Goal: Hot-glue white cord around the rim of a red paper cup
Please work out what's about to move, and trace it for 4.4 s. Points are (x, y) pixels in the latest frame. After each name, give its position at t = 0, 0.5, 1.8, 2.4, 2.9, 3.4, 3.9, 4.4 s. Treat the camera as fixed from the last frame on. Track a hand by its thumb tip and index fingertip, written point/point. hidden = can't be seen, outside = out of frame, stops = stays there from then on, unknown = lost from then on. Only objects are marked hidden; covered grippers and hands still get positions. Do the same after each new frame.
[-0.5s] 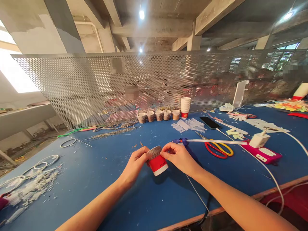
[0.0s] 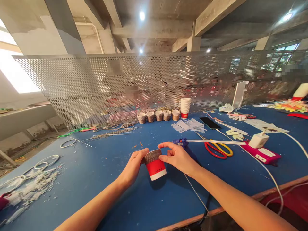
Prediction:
red paper cup wrapped with cord: (155, 165) (158, 163) (156, 150) (158, 154) (159, 153) (160, 154) (156, 153) (156, 154)
blue hot glue gun: (183, 142) (183, 142) (183, 142) (183, 142) (183, 142) (182, 143) (186, 148) (180, 159)
white cord: (195, 191) (199, 197) (183, 185) (185, 192) (183, 195) (181, 193) (174, 188) (172, 187)
left hand: (148, 150)/(151, 159) (153, 161)/(157, 159) (153, 157)/(155, 150) (158, 160)/(162, 154) (157, 159)/(160, 154) (156, 159)/(160, 154) (151, 156)/(155, 149) (153, 156)/(156, 148)
right hand: (159, 157)/(157, 149) (162, 159)/(157, 153) (191, 155)/(193, 161) (165, 156)/(164, 160) (166, 166)/(164, 168) (183, 149)/(186, 149) (179, 152)/(181, 160) (176, 164)/(177, 169)

